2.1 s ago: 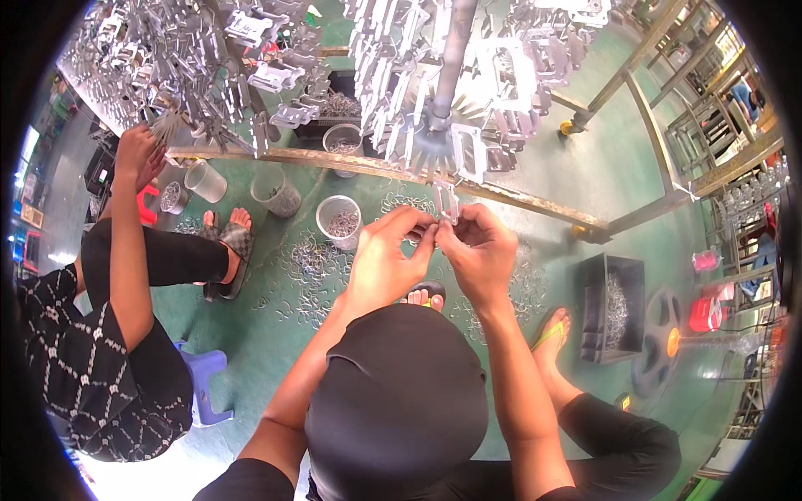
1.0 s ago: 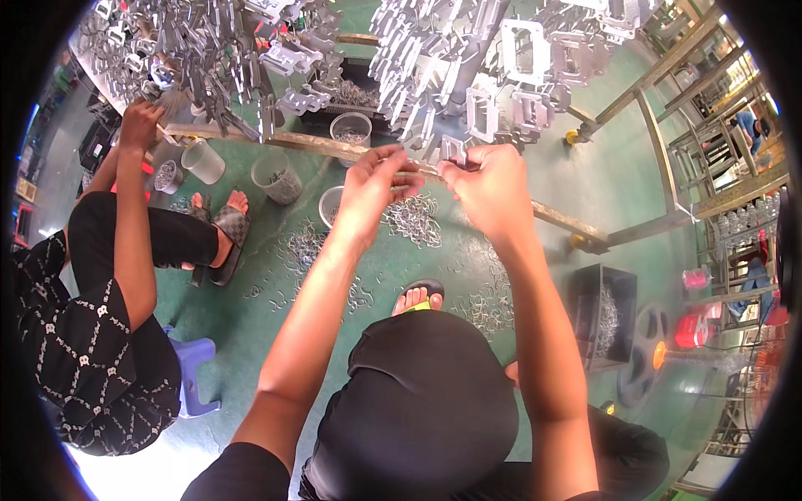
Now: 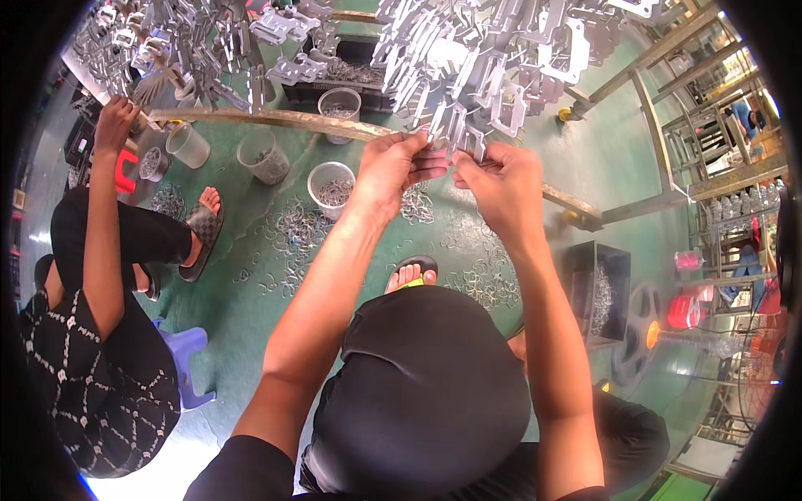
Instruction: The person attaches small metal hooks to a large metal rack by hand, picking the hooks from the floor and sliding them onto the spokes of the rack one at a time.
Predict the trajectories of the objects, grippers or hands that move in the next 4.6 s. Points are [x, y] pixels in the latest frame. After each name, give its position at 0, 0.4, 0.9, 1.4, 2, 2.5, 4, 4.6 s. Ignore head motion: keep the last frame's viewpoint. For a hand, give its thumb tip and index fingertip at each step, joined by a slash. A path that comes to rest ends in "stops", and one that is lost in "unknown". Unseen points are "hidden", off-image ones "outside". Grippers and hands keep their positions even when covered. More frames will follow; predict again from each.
chain of silver metal brackets: [469, 138] [473, 137] [472, 137] [481, 171] [469, 148] [449, 144] [480, 150] [506, 157]
left hand: [424, 130]/[433, 141] [431, 136]/[438, 144] [428, 134]/[437, 143] [436, 179]/[430, 171] [468, 195]/[469, 152] [455, 199]/[454, 152] [446, 215]/[463, 179] [580, 86]/[501, 71]
right hand: [463, 159]/[467, 165] [471, 156]/[479, 167] [468, 155]/[482, 165] [471, 188]/[484, 195] [469, 205]/[462, 201] [424, 264]/[425, 265] [530, 136]/[524, 117] [520, 130]/[516, 116]

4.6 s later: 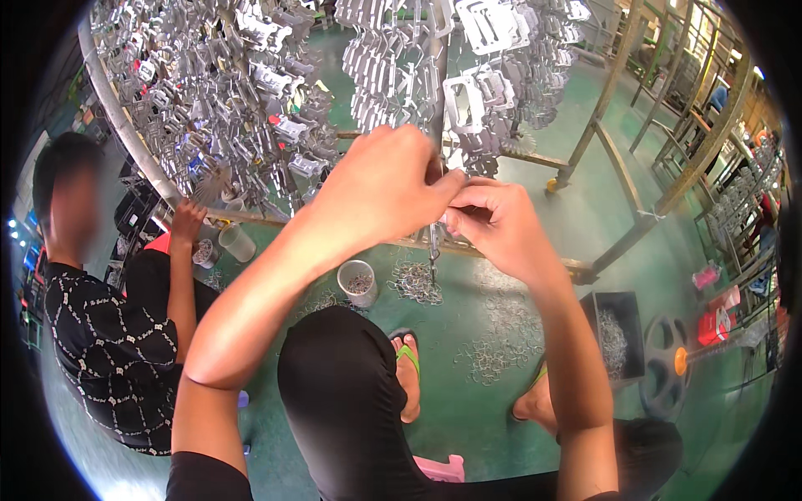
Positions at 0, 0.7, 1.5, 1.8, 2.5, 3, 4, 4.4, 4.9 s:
chain of silver metal brackets: [435, 235] [431, 219] [424, 228] [429, 220] [436, 219] [464, 247] [443, 256] [459, 248] [457, 250]
small metal hook: hidden hidden [449, 182] [440, 189] [444, 180] [472, 206] hidden hidden hidden
left hand: [459, 180]/[419, 185] [441, 165]/[419, 184] [458, 163]/[431, 182] [449, 168]/[427, 184] [432, 165]/[408, 180] [470, 266]/[467, 242] [449, 269]/[439, 244] [460, 279]/[459, 256] [459, 272]/[463, 251]
right hand: [446, 217]/[445, 208] [461, 195]/[460, 186] [457, 201]/[461, 192] [444, 202]/[443, 193] [445, 191]/[449, 187] [481, 217]/[478, 219] [460, 324]/[463, 320] [481, 237]/[479, 227] [477, 232]/[475, 225]

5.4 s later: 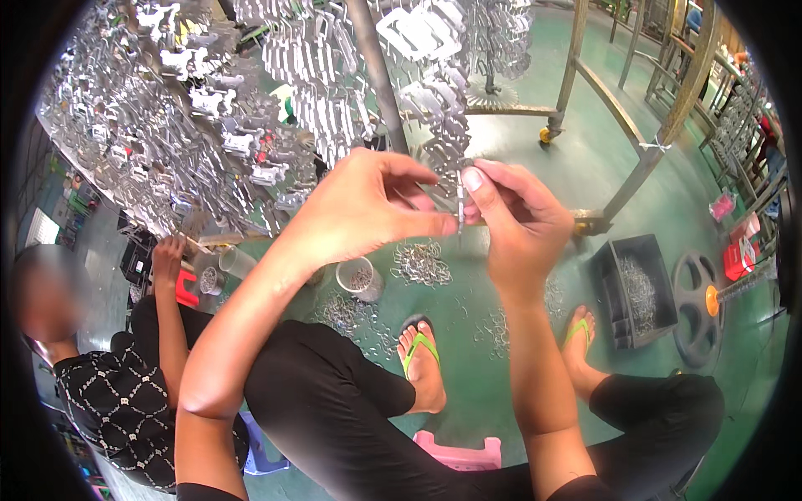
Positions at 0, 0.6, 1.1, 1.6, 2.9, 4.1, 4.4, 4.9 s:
chain of silver metal brackets: [460, 204] [445, 199] [423, 193] [411, 190] [389, 170] [380, 175] [391, 185] [409, 219]
small metal hook: [466, 167] [448, 158] [421, 151] [403, 155] hidden hidden hidden hidden
left hand: [440, 210]/[432, 184] [416, 96]/[401, 90] [397, 121]/[402, 109] [395, 123]/[395, 109] [395, 204]/[391, 188] [388, 210]/[384, 196] [389, 220]/[385, 206] [405, 242]/[402, 233]
right hand: [475, 177]/[478, 166] [452, 168]/[450, 160] [428, 161]/[427, 153] [414, 165]/[415, 156] [459, 297]/[466, 296] [409, 232]/[410, 223] [407, 232]/[409, 223] [410, 238]/[414, 229]

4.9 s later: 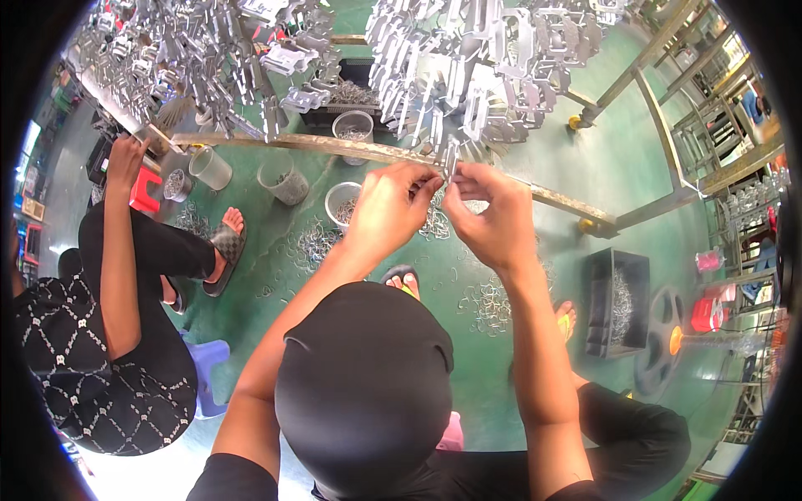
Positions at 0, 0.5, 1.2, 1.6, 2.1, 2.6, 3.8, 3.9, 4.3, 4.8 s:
chain of silver metal brackets: [450, 160] [451, 133] [455, 132] [453, 135] [454, 135] [459, 157] [455, 128] [453, 137] [495, 94] [537, 108]
small metal hook: [446, 182] [439, 157] [441, 153] [440, 157] [442, 158] hidden hidden hidden hidden hidden
left hand: [434, 186]/[432, 174] [424, 162]/[422, 160] [402, 128]/[419, 144] [403, 133]/[419, 148] [402, 137]/[418, 153] [405, 162]/[417, 169] [459, 198]/[461, 177] [459, 204]/[463, 177] [460, 227]/[473, 187] [566, 34]/[486, 51]
right hand: [449, 184]/[456, 175] [452, 149]/[466, 158] [450, 149]/[464, 157] [450, 154]/[466, 163] [449, 153]/[467, 165] [448, 178]/[463, 186] [500, 164]/[496, 153] [513, 155]/[510, 143] [564, 55]/[553, 36] [556, 65]/[548, 61]

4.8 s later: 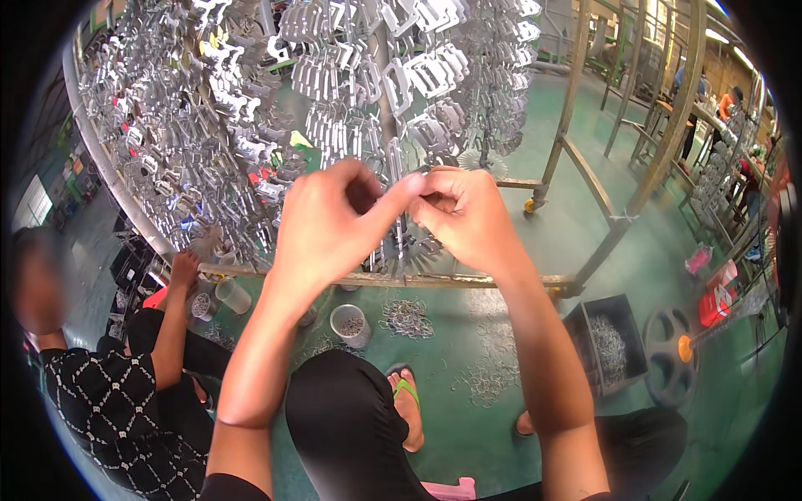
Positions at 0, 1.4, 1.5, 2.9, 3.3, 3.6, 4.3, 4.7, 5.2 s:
chain of silver metal brackets: [401, 232] [440, 253] [430, 259] [440, 280] [438, 275] [436, 274] [433, 236] [425, 222] [399, 212]
small metal hook: hidden hidden hidden [453, 243] [452, 243] [457, 239] [440, 192] [432, 175] [406, 169]
left hand: [397, 188]/[367, 212] [449, 267]/[432, 248] [443, 265]/[426, 247] [448, 282]/[440, 262] [451, 277]/[439, 259] [452, 275]/[439, 258] [412, 117]/[388, 108] [403, 133]/[393, 122] [385, 136]/[381, 126]
right hand: [406, 203]/[408, 199] [448, 347]/[453, 351] [443, 348]/[446, 351] [462, 246]/[458, 235] [462, 244]/[460, 234] [464, 242]/[462, 232] [451, 199]/[449, 187] [443, 183]/[440, 168] [417, 174]/[414, 163]

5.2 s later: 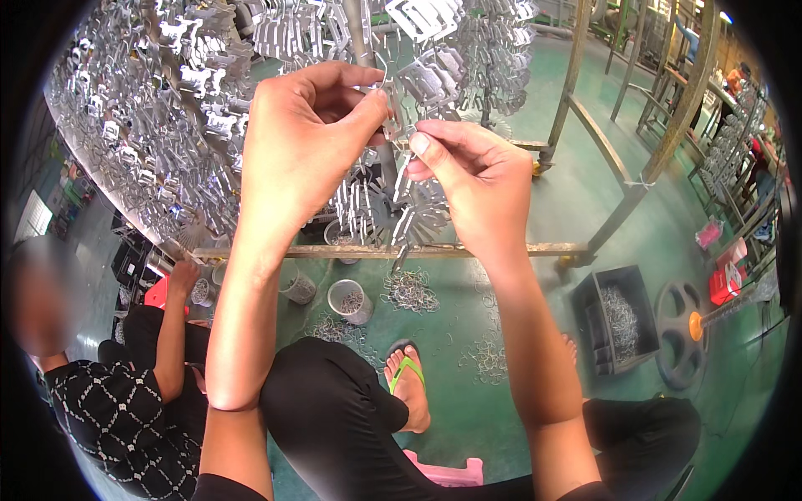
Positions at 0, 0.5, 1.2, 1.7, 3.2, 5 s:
chain of silver metal brackets: [402, 188] [399, 183] [420, 177] [427, 163] [379, 197] [380, 202]
left hand: [380, 97]/[374, 85] [384, 87]/[380, 82] [397, 95]/[392, 84] [403, 241]/[397, 217] [387, 222]/[380, 210] [390, 230]/[382, 224]
right hand: [423, 141]/[417, 128] [412, 141]/[409, 133] [430, 145]/[428, 138] [434, 138]/[428, 135] [410, 257]/[412, 252] [398, 256]/[403, 249]

